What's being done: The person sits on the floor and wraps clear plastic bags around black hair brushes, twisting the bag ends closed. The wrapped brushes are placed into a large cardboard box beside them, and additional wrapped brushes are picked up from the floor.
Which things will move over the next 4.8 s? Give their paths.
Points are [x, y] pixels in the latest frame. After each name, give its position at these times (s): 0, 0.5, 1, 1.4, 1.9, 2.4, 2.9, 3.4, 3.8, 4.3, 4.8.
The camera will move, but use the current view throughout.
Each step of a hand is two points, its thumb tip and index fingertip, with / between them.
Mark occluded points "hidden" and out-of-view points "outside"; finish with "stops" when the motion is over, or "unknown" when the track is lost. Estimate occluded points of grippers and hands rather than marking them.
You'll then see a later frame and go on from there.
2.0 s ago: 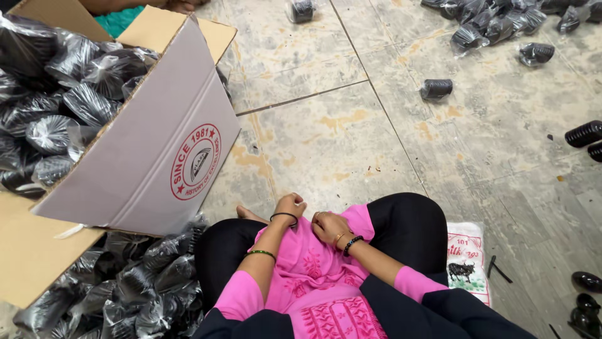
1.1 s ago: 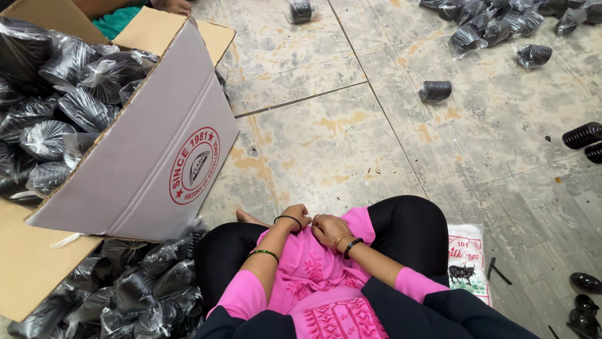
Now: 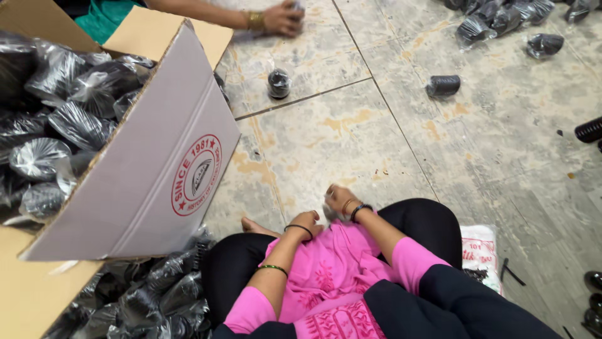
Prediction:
black ribbed stack in clear plastic bag: [278, 84] [278, 84] [271, 39] [323, 142] [349, 203] [408, 280] hidden hidden hidden hidden hidden
black ribbed stack in clear plastic bag: [296, 9] [296, 9] [323, 58] [339, 168] [355, 198] stops
left hand: [324, 227]/[318, 217] [329, 218]/[324, 208] [285, 112]/[258, 89] [326, 190]/[312, 163] [312, 191]/[311, 198] [314, 209]/[309, 202] [345, 287]/[334, 288] [338, 294]/[333, 300] outside [365, 325]/[365, 313] [333, 335]/[320, 323]
right hand: [321, 196]/[324, 191] [324, 191]/[330, 187] [311, 81]/[321, 64] [334, 185]/[330, 159] [317, 205]/[316, 171] [321, 227]/[329, 192] [360, 312]/[345, 248] outside/[339, 294] outside/[358, 306] outside/[355, 327] [391, 322]/[395, 310]

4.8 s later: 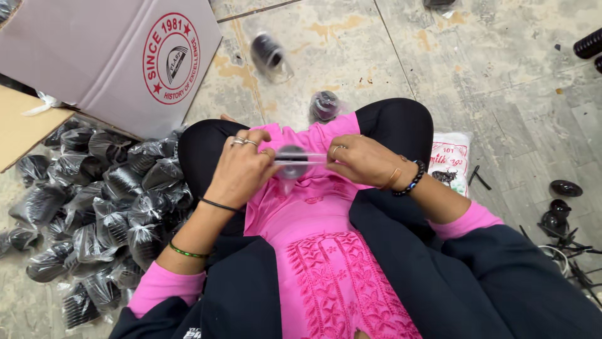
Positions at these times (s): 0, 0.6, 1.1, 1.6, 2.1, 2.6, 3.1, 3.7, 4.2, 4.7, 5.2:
black ribbed stack in clear plastic bag: [292, 162] [302, 172] [303, 174] [315, 174] [310, 164] [312, 176] [311, 152] [305, 144] [313, 153] [315, 173] [301, 163]
left hand: [281, 171]/[272, 161] [294, 180]/[283, 176] [298, 158]/[294, 166] [319, 173]/[305, 175] [312, 171]/[305, 173] [310, 172]/[303, 174] [302, 152]/[294, 158] [293, 148]/[288, 156] [306, 152]/[302, 156] [312, 168]/[310, 164] [299, 158]/[293, 149]
right hand: [328, 169]/[333, 161] [336, 163]/[343, 158] [317, 194]/[316, 189] [321, 165]/[322, 159] [319, 170]/[324, 164] [317, 172]/[317, 172] [316, 159]/[314, 143] [323, 152]/[328, 152] [314, 170]/[313, 162] [318, 162]/[318, 156] [314, 165]/[316, 160]

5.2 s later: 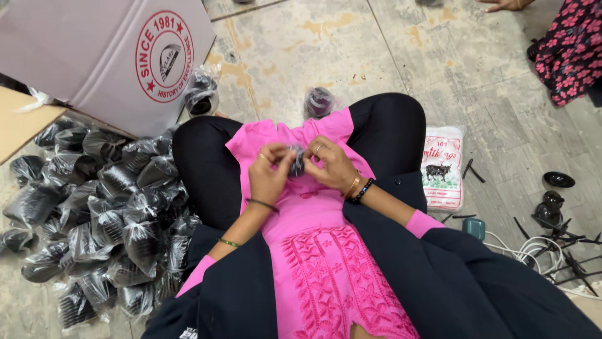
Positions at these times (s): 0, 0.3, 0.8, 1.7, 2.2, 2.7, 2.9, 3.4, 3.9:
black ribbed stack in clear plastic bag: [295, 161] [298, 163] [298, 162] [305, 171] [298, 150] [156, 156] [86, 180] [103, 175] [103, 175]
black ribbed stack in clear plastic bag: [200, 94] [200, 94] [200, 94] [200, 94] [200, 94] [200, 94] [200, 94] [197, 83] [241, 78]
left hand: [292, 155]/[286, 146] [292, 149]/[283, 141] [296, 153]/[289, 147] [299, 164]/[300, 157] [291, 147]/[288, 141] [115, 151]/[111, 152] [88, 162]/[61, 153] [202, 95]/[186, 82] [231, 46]/[224, 53]
right hand: [306, 162]/[308, 157] [302, 154]/[303, 146] [300, 155]/[305, 150] [306, 162]/[307, 158] [301, 151]/[303, 148] [270, 131]/[269, 125] [259, 113]/[259, 105] [195, 95]/[174, 60] [242, 81]/[230, 60]

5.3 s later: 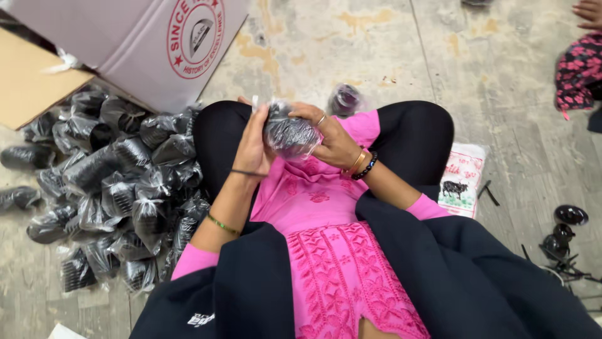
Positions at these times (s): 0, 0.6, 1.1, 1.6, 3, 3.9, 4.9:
black ribbed stack in clear plastic bag: [290, 132] [310, 170] [306, 171] [301, 167] [304, 184] [308, 181] [308, 186]
left hand: [262, 107]/[275, 104] [296, 147]/[307, 147] [306, 178]/[297, 160] [305, 185]/[303, 182] [292, 166]/[303, 164] [289, 160]/[306, 160] [292, 165]/[309, 165]
right hand: [298, 147]/[290, 118] [310, 193]/[311, 138] [304, 178]/[301, 151] [299, 185]/[299, 150] [311, 194]/[306, 165] [322, 193]/[314, 170] [324, 200]/[315, 175]

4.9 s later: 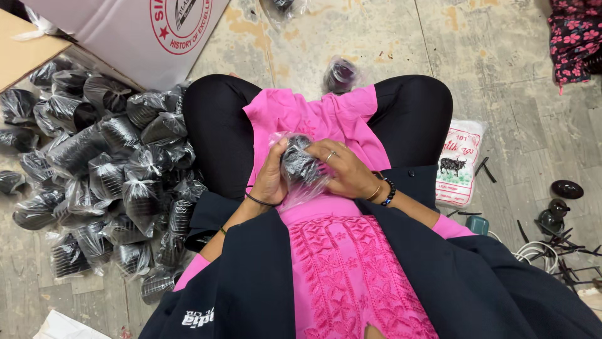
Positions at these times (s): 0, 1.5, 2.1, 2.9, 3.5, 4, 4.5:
black ribbed stack in clear plastic bag: [301, 163] [291, 144] [291, 143] [325, 147] [324, 140] [316, 155] [340, 176]
left hand: [283, 140]/[302, 140] [276, 120]/[294, 127] [275, 121]/[294, 124] [315, 165]/[315, 154] [307, 125]/[291, 127] [299, 109]/[300, 125] [331, 161]/[320, 160]
right hand: [319, 178]/[308, 149] [309, 155]/[312, 129] [315, 176]/[306, 163] [341, 159]/[342, 152] [354, 127]/[361, 123] [344, 138]/[348, 134] [336, 148]/[338, 145]

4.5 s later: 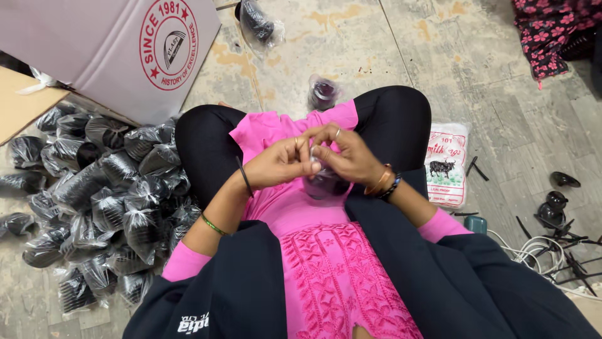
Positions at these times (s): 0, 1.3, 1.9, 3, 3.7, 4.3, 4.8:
black ribbed stack in clear plastic bag: [325, 177] [305, 161] [267, 140] [226, 143] stops
left hand: [316, 163]/[304, 163] [299, 153]/[291, 156] [230, 145]/[228, 145] [197, 141]/[197, 149] [238, 148]/[217, 130] [237, 150]/[215, 131] [232, 156]/[215, 132]
right hand: [318, 149]/[319, 145] [312, 152]/[313, 145] [300, 155]/[296, 130] [242, 143]/[239, 131] [244, 138]/[239, 124] [241, 138]/[231, 128] [236, 141]/[232, 129]

